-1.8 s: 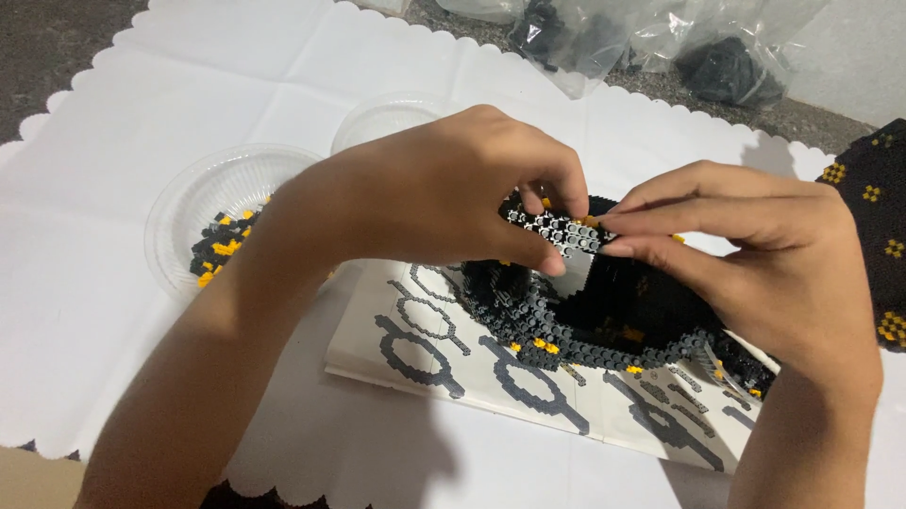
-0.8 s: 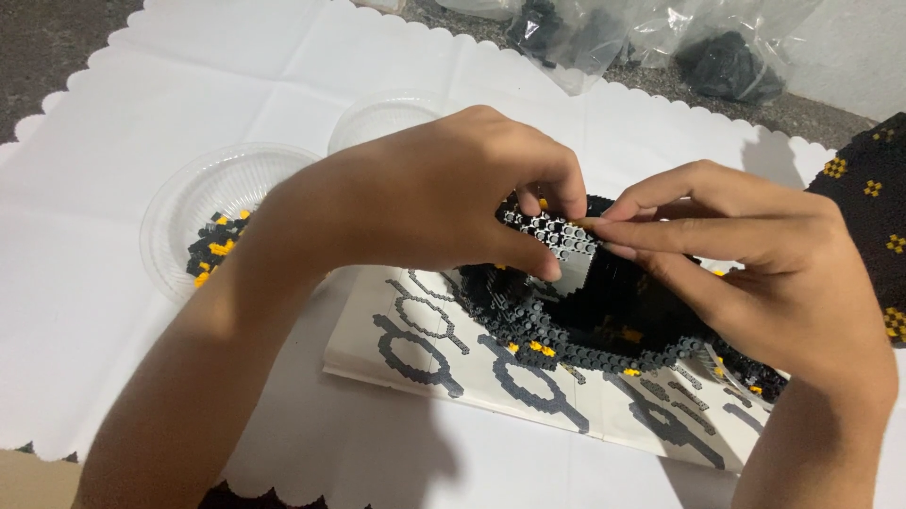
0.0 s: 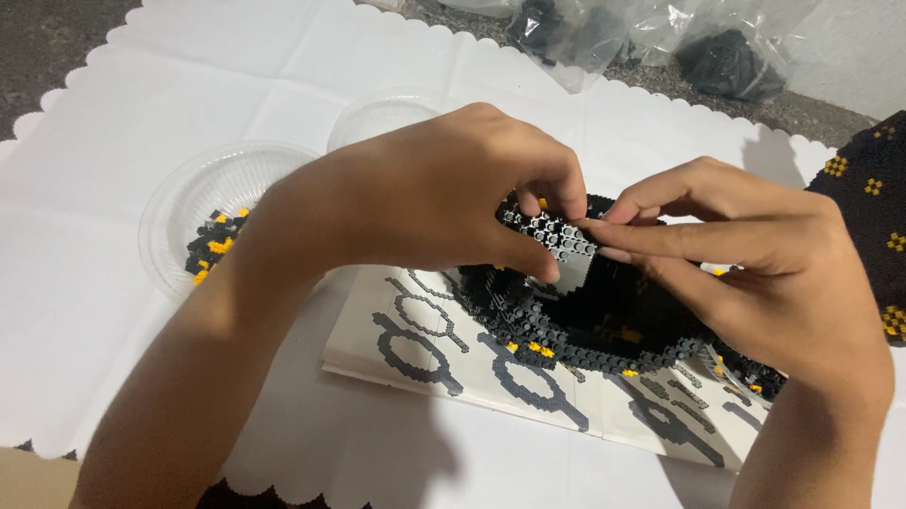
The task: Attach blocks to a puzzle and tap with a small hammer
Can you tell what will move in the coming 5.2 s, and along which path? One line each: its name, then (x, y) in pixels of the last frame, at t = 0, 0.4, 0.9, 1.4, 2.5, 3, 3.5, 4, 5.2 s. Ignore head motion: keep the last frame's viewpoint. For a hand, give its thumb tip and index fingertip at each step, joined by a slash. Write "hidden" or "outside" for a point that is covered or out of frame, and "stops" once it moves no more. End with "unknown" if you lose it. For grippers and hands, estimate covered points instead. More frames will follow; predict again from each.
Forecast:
left hand: (550, 282)/(561, 229) (547, 285)/(556, 229) (603, 240)/(588, 234) (596, 234)/(599, 219) (593, 237)/(595, 240) (600, 247)/(602, 246) (603, 234)/(607, 225) (595, 235)/(607, 225) (593, 239)/(605, 229)
right hand: (627, 242)/(594, 233) (611, 248)/(595, 224) (605, 254)/(654, 177) (601, 272)/(660, 155) (576, 266)/(584, 234) (574, 260)/(595, 253) (574, 267)/(592, 233) (571, 265)/(591, 238) (572, 266)/(586, 245)

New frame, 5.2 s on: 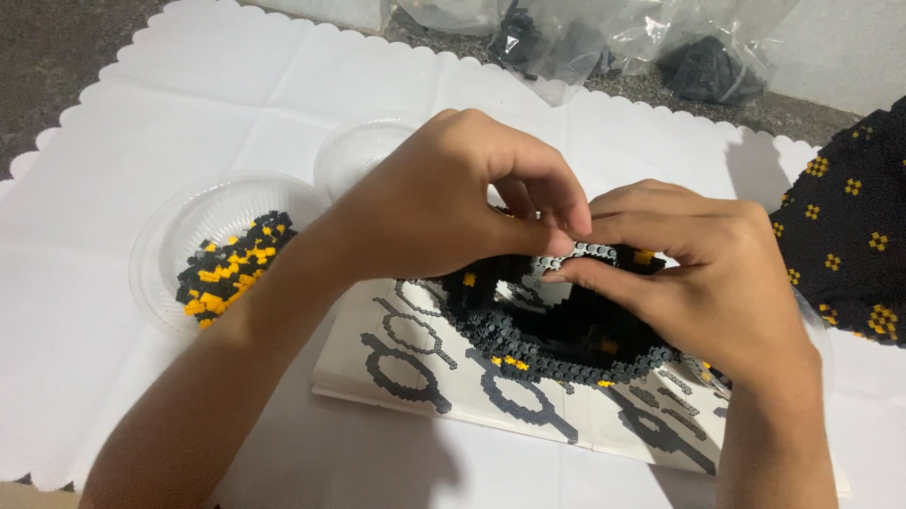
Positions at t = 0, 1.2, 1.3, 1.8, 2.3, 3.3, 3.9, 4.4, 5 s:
black and yellow hollow block model with two side arms: (563, 308) (557, 310) (558, 310) (557, 306) (568, 290) (566, 261) (567, 279) (561, 278) (559, 297)
small white hammer: hidden hidden hidden hidden hidden (782, 386) (782, 386) (696, 326) (895, 210)
left hand: (566, 250)/(576, 240) (568, 240)/(568, 229) (568, 243)/(568, 232) (551, 231)/(571, 232) (535, 240)/(534, 201) (419, 241)/(415, 210) (420, 234)/(420, 200) (462, 264)/(452, 197) (556, 262)/(569, 187)
right hand: (549, 276)/(563, 254) (545, 275)/(558, 244) (547, 274)/(561, 247) (548, 264)/(553, 236) (552, 257)/(547, 212) (697, 260)/(723, 215) (702, 265)/(722, 234) (724, 348)/(720, 323) (897, 257)/(880, 293)

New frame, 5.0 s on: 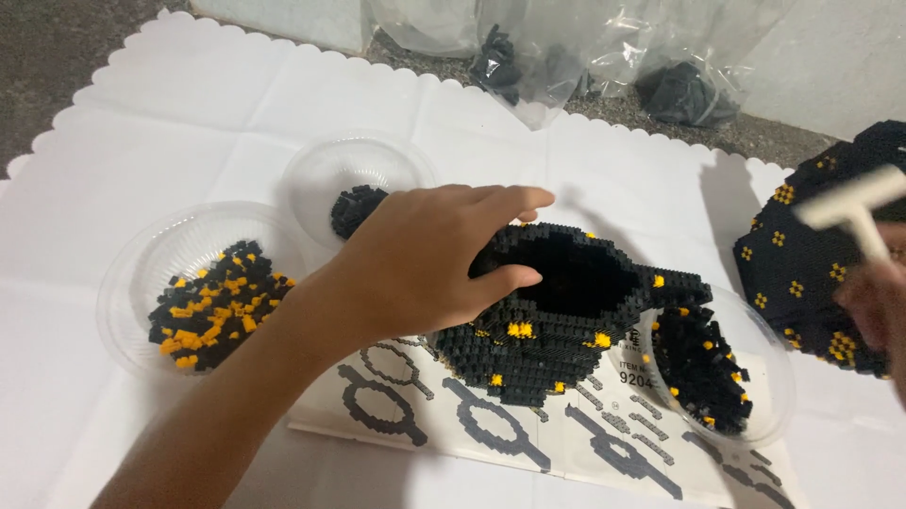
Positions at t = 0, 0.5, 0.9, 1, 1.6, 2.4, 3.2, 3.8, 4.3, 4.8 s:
black and yellow hollow block model with two side arms: (535, 308) (533, 312) (532, 313) (535, 313) (536, 314) (547, 296) (540, 314) (528, 277) (531, 290) (517, 302)
small white hammer: (861, 219) (591, 196) (579, 220) (615, 183) (764, 230) (709, 338) stops
left hand: (532, 274)/(545, 200) (537, 287)/(522, 181) (535, 289)/(525, 179) (538, 291)/(526, 182) (538, 290)/(534, 201) (450, 264)/(446, 227) (450, 213)/(449, 185) (420, 181)/(428, 165) (447, 299)/(416, 220) (329, 253)/(366, 249)
right hand: (862, 264)/(847, 299) (650, 240)/(614, 193) (659, 266)/(597, 208) (656, 226)/(632, 180) (785, 264)/(764, 238) (717, 293)/(680, 237) (637, 338)/(662, 260) (609, 349)/(657, 259) (592, 357)/(632, 272) (540, 358)/(606, 261)

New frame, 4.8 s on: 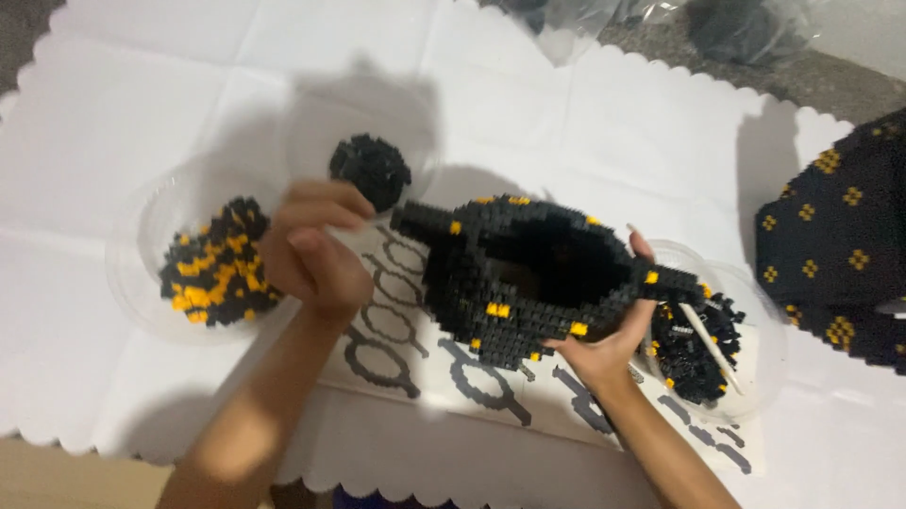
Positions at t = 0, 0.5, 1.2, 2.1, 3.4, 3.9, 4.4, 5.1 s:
black and yellow hollow block model with two side arms: (528, 280) (551, 293) (555, 287) (551, 267) (564, 262) (557, 258) (555, 260) (587, 261)
left hand: (301, 237)/(352, 224) (173, 193)/(290, 241) (277, 259)/(321, 292) (437, 232)/(428, 202) (468, 175)/(461, 180) (361, 187)/(364, 193) (317, 149)/(335, 154) (317, 161)/(316, 157)
right hand: (546, 348)/(638, 242) (588, 358)/(663, 260) (641, 351)/(685, 251) (683, 336)/(721, 239) (720, 266)/(710, 237) (730, 265)/(733, 243) (717, 264)/(731, 245) (765, 262)/(777, 251)

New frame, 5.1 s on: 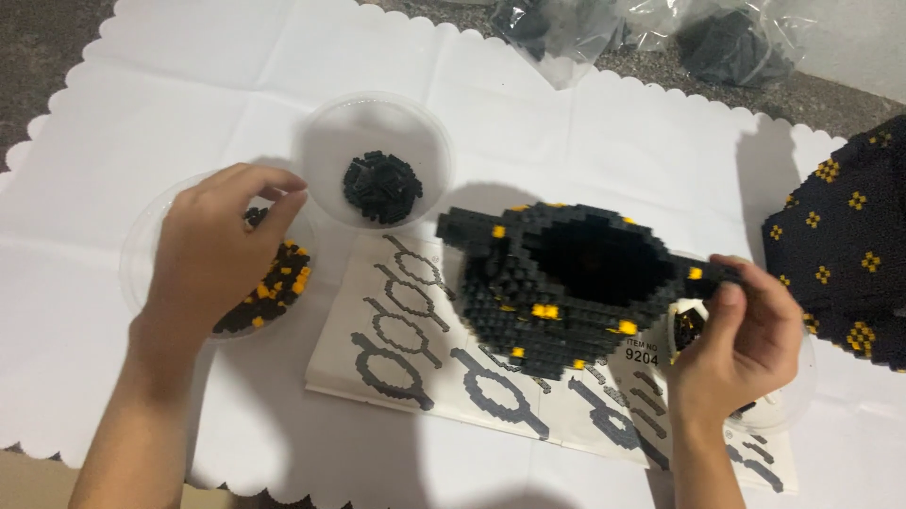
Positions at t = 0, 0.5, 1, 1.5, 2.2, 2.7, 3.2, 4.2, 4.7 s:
black and yellow hollow block model with two side arms: (566, 287) (575, 292) (571, 289) (581, 285) (568, 300) (570, 310) (556, 325) stops
small black block: hidden hidden hidden hidden hidden hidden (428, 176) (509, 240) (664, 213)
left hand: (298, 196)/(298, 192) (304, 199)/(308, 199) (357, 198)/(353, 176) (373, 219)/(378, 202) (364, 172)/(382, 165) (377, 177)/(384, 180) (405, 176)/(418, 162) (495, 240)/(495, 219) (390, 178)/(392, 142)
right hand: (737, 284)/(747, 272) (747, 278)/(739, 252) (739, 277)/(721, 257) (741, 272)/(720, 251) (731, 275)/(708, 257) (752, 274)/(717, 268) (726, 244)/(717, 232) (516, 250)/(505, 235) (659, 225)/(660, 208)

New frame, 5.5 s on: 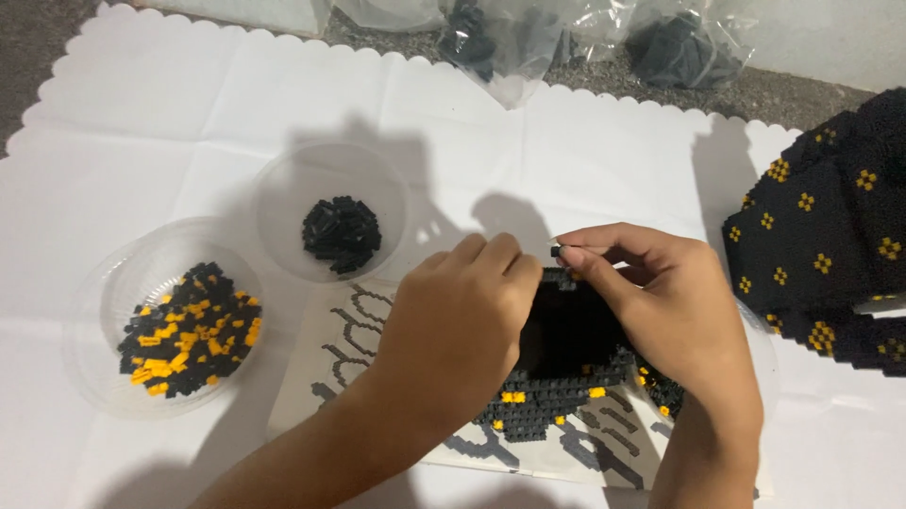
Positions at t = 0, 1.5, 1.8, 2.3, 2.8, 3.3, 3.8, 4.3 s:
black and yellow hollow block model with two side arms: (552, 353) (525, 356) (511, 353) (507, 352) (503, 345) (507, 336) (514, 335) (515, 335)
small black block: (558, 252) (521, 287) (519, 294) (524, 292) (526, 279) (516, 276) stops
left hand: (479, 308)/(511, 298) (494, 289)/(512, 295) (507, 290)/(516, 281) (508, 283)/(510, 290) (505, 294)/(504, 289) (505, 312)/(505, 288) stops
right hand: (569, 256)/(559, 246) (540, 298)/(530, 293) (540, 303)/(526, 293) (548, 304)/(535, 290) (544, 285)/(538, 274) (544, 287)/(524, 281) stops

